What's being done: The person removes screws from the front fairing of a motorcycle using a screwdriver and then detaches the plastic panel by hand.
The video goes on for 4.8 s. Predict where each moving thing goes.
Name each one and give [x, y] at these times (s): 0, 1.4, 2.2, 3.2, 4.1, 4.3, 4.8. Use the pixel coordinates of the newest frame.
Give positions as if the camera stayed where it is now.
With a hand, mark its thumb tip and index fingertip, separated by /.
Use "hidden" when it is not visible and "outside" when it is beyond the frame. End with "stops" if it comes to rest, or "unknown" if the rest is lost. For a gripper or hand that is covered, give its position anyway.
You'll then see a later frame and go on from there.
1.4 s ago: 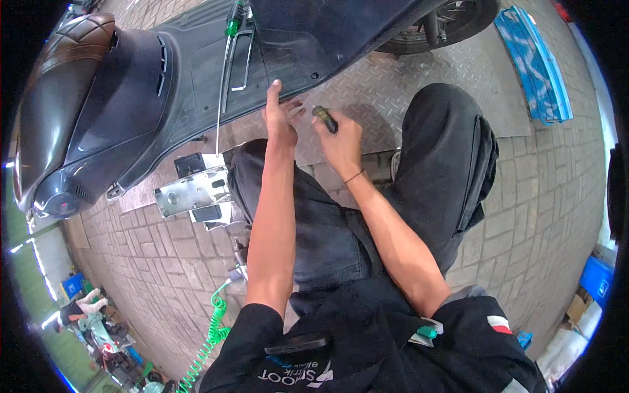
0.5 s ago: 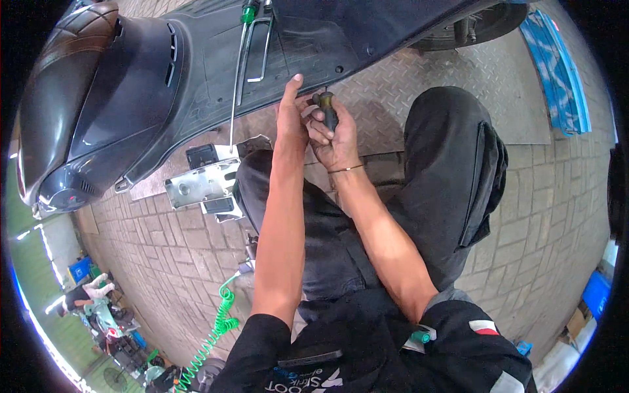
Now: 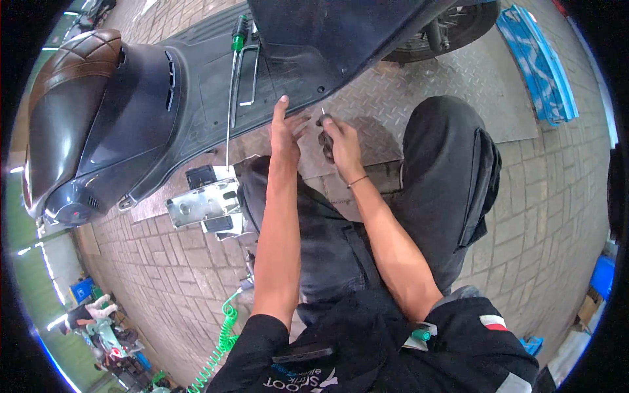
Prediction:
stubby black and yellow screwdriver: [326, 135] [335, 116] [356, 129] [382, 79] hidden hidden hidden
left hand: [284, 98]/[292, 103] [283, 101]/[289, 104] [281, 101]/[292, 104] [219, 96]/[206, 97] [219, 96]/[208, 95] [216, 99]/[205, 98] [220, 92]/[208, 93]
right hand: [326, 119]/[322, 126] [331, 97]/[333, 104] [347, 132]/[352, 128] [352, 87]/[367, 55] [384, 78]/[380, 74] [439, 75]/[424, 75] [423, 39]/[398, 30]

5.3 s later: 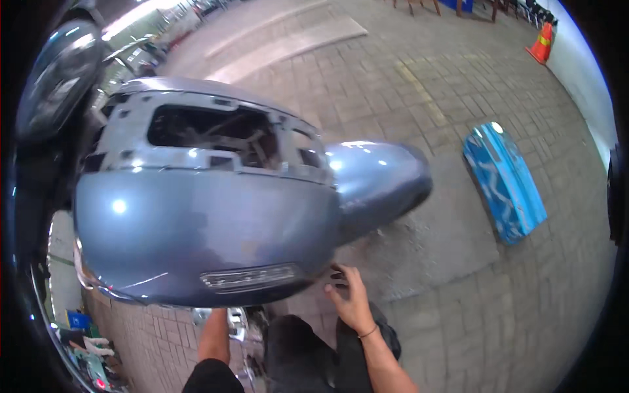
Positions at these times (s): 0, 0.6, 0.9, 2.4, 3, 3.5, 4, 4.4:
stubby black and yellow screwdriver: [340, 280] [532, 250] [503, 114] [252, 117] [254, 180] [255, 181] [253, 185] [251, 185]
left hand: [232, 284]/[228, 279] [445, 287]/[437, 294] [479, 135]/[483, 158] [313, 147]/[320, 157] [282, 196]/[288, 203] stops
right hand: [327, 288]/[332, 273] [497, 289]/[497, 262] [495, 164]/[486, 152] [272, 125]/[270, 133] [272, 189]/[265, 196] [271, 191]/[265, 197] [268, 194]/[266, 201] [266, 193]/[270, 198]

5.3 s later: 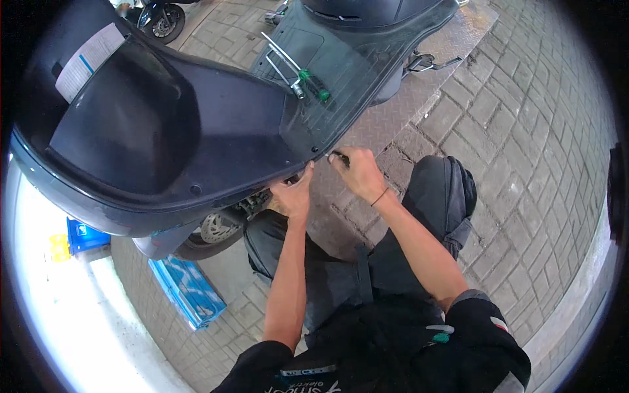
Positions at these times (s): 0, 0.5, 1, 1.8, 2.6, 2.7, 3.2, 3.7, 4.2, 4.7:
stubby black and yellow screwdriver: [340, 157] [334, 164] [338, 161] [343, 64] [314, 74] [314, 74] [314, 74] hidden hidden hidden
blue-grey front fairing panel: [93, 214] [93, 214] [93, 214] [93, 214] [66, 214] [66, 210] [64, 217] hidden [78, 111] [72, 160]
left hand: [309, 164]/[292, 162] [315, 165]/[297, 159] [316, 167]/[301, 161] [314, 165]/[293, 159] [250, 177]/[206, 186] [249, 177]/[197, 183] [248, 190]/[201, 200] [226, 223]/[227, 212] [162, 218]/[196, 212] [132, 190]/[166, 192]
right hand: [334, 158]/[338, 154] [329, 168]/[333, 156] [324, 165]/[336, 176] [341, 79]/[348, 63] [287, 184]/[301, 166] [286, 184]/[301, 168] [296, 204]/[300, 185] [121, 225]/[145, 165] [218, 221]/[254, 209] [204, 258]/[208, 259]

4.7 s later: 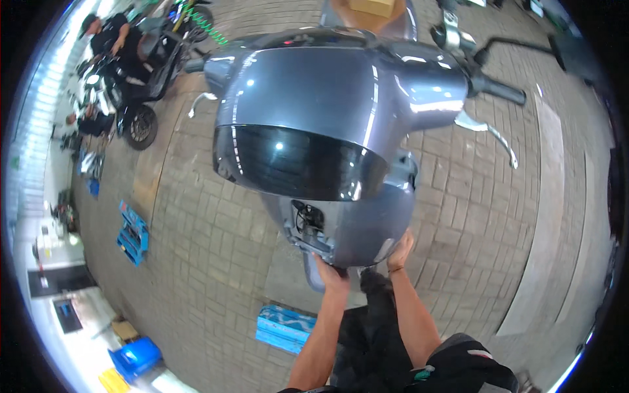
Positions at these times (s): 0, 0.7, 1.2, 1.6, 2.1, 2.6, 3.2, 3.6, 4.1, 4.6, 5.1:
blue-grey front fairing panel: [342, 224] [303, 253] [280, 320] [285, 339] [271, 320] [279, 316] stops
left hand: [309, 251]/[326, 241] [276, 261]/[283, 257] [203, 248]/[214, 267] [214, 295]/[218, 309] [234, 287]/[228, 290] [301, 245]/[302, 236] [293, 253]/[298, 241] [284, 255]/[290, 244] [290, 256]/[296, 243] [307, 260]/[311, 246] [288, 258]/[295, 245]
right hand: [404, 229]/[396, 237] [392, 251]/[389, 266] [379, 298]/[369, 309] [350, 312]/[351, 307] [313, 259]/[315, 260] [319, 263]/[319, 267] [326, 258]/[329, 249] [338, 280]/[341, 268] [336, 281]/[340, 269] [322, 270]/[326, 258] [332, 262]/[339, 248]

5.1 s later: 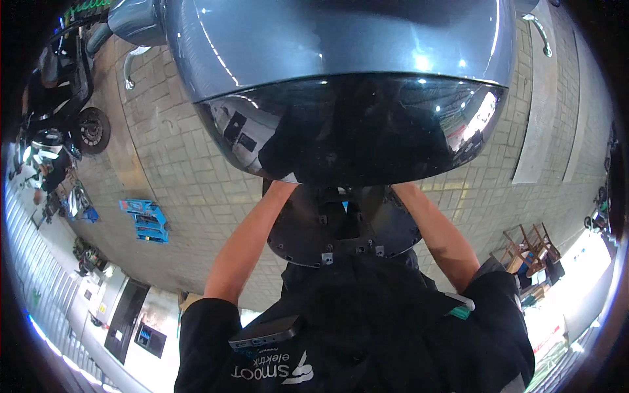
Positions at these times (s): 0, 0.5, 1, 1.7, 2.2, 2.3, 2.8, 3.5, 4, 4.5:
blue-grey front fairing panel: [346, 227] [346, 227] [346, 227] [346, 227] [346, 227] [346, 227] [346, 227] [341, 213] [331, 210] [353, 307]
left hand: [315, 154]/[315, 137] [326, 154]/[327, 140] [322, 154]/[322, 148] [319, 157]/[323, 152] [319, 158]/[318, 155] [319, 159]/[318, 155] [313, 160]/[312, 159] [307, 177]/[304, 168] [247, 177]/[263, 192] [253, 225]/[254, 249]
right hand: [362, 143]/[365, 126] [348, 156]/[343, 141] [344, 161]/[337, 146] [341, 157]/[337, 141] [347, 152]/[344, 137] [347, 153]/[345, 138] [356, 152]/[354, 138] [374, 155]/[381, 143] [435, 176]/[420, 191] [431, 273]/[415, 284]

